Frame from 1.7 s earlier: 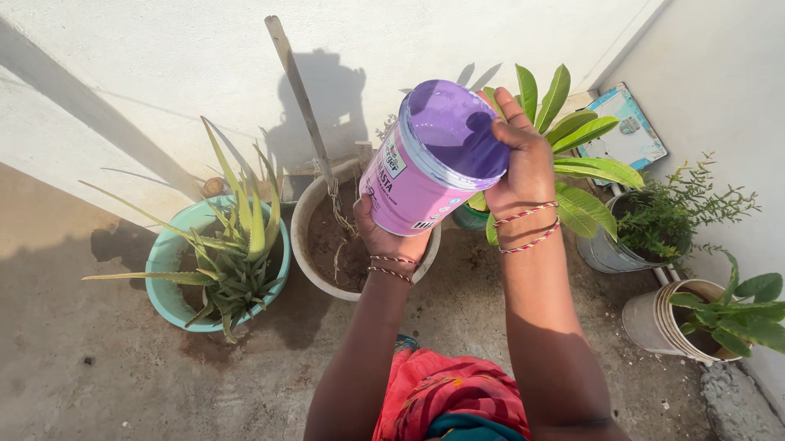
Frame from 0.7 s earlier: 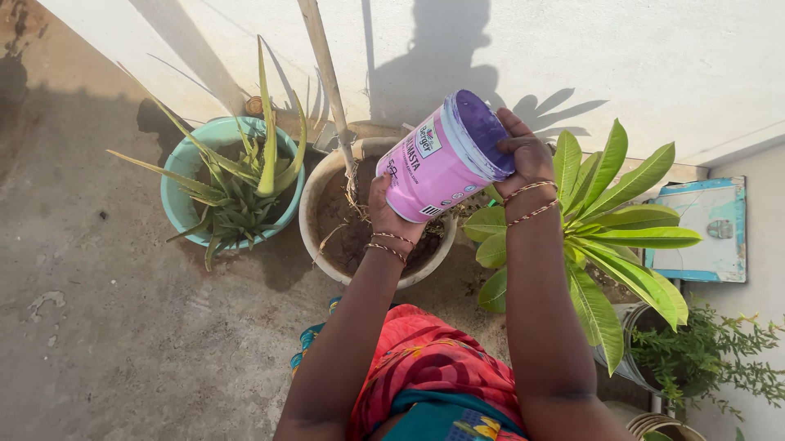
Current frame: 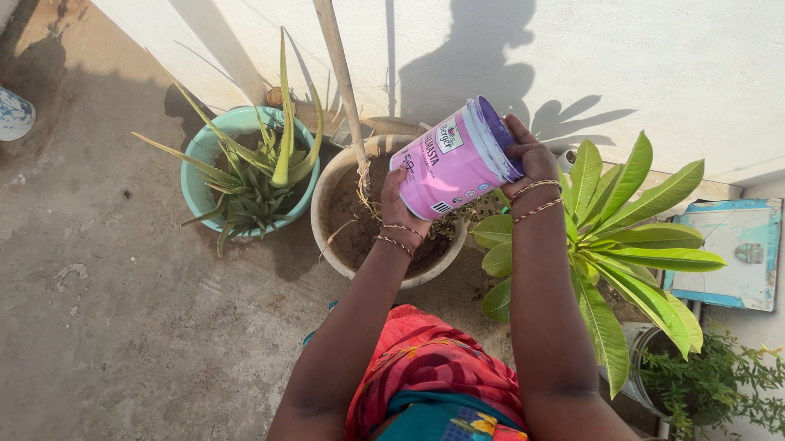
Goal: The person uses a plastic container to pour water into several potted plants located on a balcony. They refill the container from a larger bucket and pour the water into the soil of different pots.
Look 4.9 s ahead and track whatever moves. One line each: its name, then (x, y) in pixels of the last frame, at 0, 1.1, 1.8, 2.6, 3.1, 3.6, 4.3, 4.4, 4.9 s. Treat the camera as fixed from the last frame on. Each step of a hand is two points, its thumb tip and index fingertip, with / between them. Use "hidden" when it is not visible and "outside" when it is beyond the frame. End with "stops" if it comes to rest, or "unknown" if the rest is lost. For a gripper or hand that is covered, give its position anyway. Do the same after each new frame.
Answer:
pink and purple plastic paint container: (454, 159) (458, 163) (456, 163) (453, 163) (453, 164) (445, 166) (356, 129) (355, 125) (351, 101)
left hand: (402, 165)/(419, 155) (408, 166)/(423, 157) (407, 166)/(417, 159) (404, 168)/(417, 158) (405, 168)/(418, 159) (392, 177)/(419, 160) (280, 156)/(315, 129) (279, 144)/(309, 117) (269, 109)/(296, 90)
right hand: (508, 145)/(507, 117) (506, 152)/(502, 130) (508, 154)/(509, 130) (506, 152)/(507, 129) (505, 155)/(507, 137) (502, 142)/(500, 115) (415, 93)/(405, 60) (416, 100)/(411, 65) (426, 92)/(430, 62)

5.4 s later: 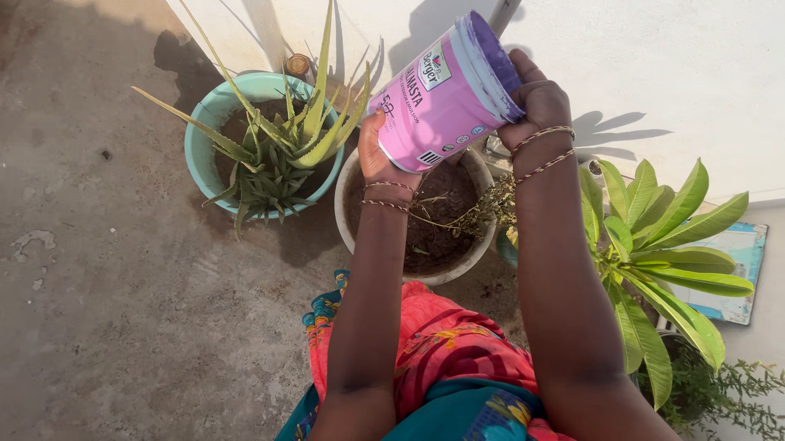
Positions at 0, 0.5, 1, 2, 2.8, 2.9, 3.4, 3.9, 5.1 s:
pink and purple plastic paint container: (443, 94) (453, 108) (458, 116) (464, 129) (466, 129) (464, 129) (462, 127) (463, 129) (461, 139)
left hand: (379, 112)/(397, 91) (394, 120)/(413, 100) (404, 122)/(418, 107) (418, 131)/(426, 124) (420, 128)/(426, 118) (418, 130)/(424, 124) (414, 126)/(423, 119) (417, 132)/(423, 124) (420, 139)/(424, 132)
right hand: (513, 92)/(512, 51) (511, 104)/(508, 74) (515, 117)/(511, 86) (517, 122)/(512, 96) (519, 121)/(514, 98) (518, 120)/(512, 100) (519, 111)/(510, 96) (519, 116)/(511, 100) (511, 137)/(509, 109)

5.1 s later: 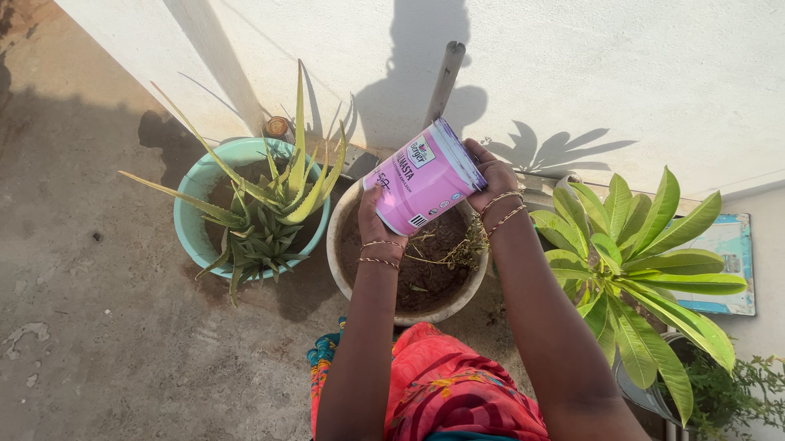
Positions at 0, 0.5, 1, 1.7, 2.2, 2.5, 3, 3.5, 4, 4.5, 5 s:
pink and purple plastic paint container: (423, 178) (426, 181) (421, 183) (422, 185) (427, 181) (453, 182) (464, 203) (429, 227) (419, 238) stops
left hand: (379, 185)/(386, 176) (380, 185)/(389, 173) (378, 187)/(385, 177) (378, 189)/(385, 177) (383, 189)/(392, 177) (403, 192)/(420, 174) (415, 216)/(432, 202) (382, 237)/(399, 224) (374, 250)/(389, 234) stops
right hand: (472, 170)/(467, 143) (473, 169)/(469, 145) (468, 172)/(462, 148) (470, 172)/(464, 148) (476, 175)/(473, 144) (500, 174)/(501, 139) (511, 197)/(515, 159) (474, 220)/(473, 184) (462, 229)/(461, 195) stops

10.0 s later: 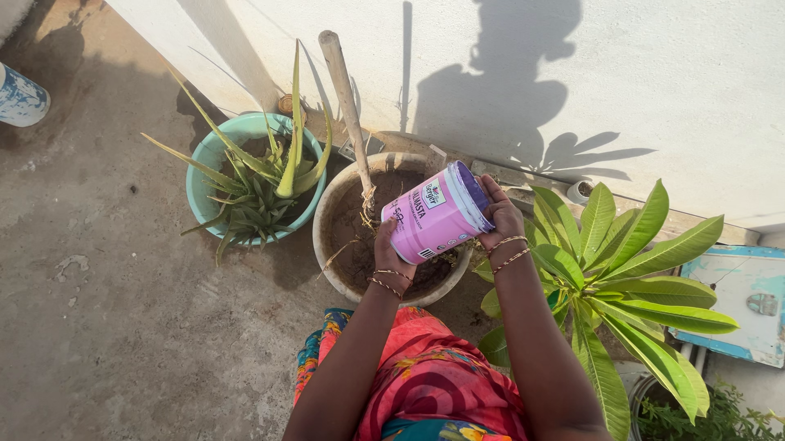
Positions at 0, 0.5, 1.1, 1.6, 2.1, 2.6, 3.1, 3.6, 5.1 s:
pink and purple plastic paint container: (438, 213) (438, 214) (448, 214) (472, 217) (486, 208) (435, 192) (426, 177) (429, 173) (434, 182)
left hand: (393, 220)/(405, 209) (394, 221)/(406, 209) (402, 219)/(415, 209) (428, 223)/(439, 211) (442, 211)/(455, 199) (388, 206)/(405, 185) (381, 185)/(394, 169) (383, 176)/(396, 160) (387, 178)/(398, 168)
right hand: (482, 210)/(483, 177) (484, 210)/(484, 176) (493, 210)/(494, 175) (517, 213)/(517, 180) (533, 202)/(535, 169) (477, 175)/(474, 145) (471, 162)/(470, 137) (478, 161)/(476, 137) (480, 170)/(481, 144)

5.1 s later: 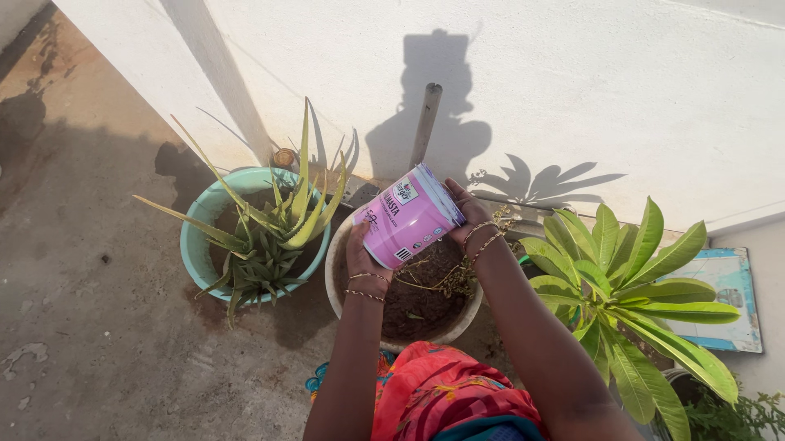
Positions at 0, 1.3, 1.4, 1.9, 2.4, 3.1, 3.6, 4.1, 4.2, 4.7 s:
pink and purple plastic paint container: (408, 217) (412, 219) (414, 219) (431, 224) (443, 231) (435, 239) (440, 240) (442, 239) (442, 239) (434, 243)
left hand: (367, 217)/(374, 206) (371, 222)/(381, 211) (370, 225)/(384, 210) (389, 228)/(398, 218) (402, 232)/(411, 220) (394, 245)/(407, 235) (399, 248)/(410, 235) (402, 245)/(411, 233) (402, 246)/(410, 235) (394, 250)/(404, 238)
right hand: (448, 202)/(446, 179) (454, 203)/(451, 184) (454, 209)/(453, 188) (476, 216)/(475, 190) (484, 225)/(487, 200) (479, 234)/(477, 205) (485, 236)/(481, 204) (484, 236)/(482, 206) (484, 236)/(481, 207) (476, 233)/(472, 205)

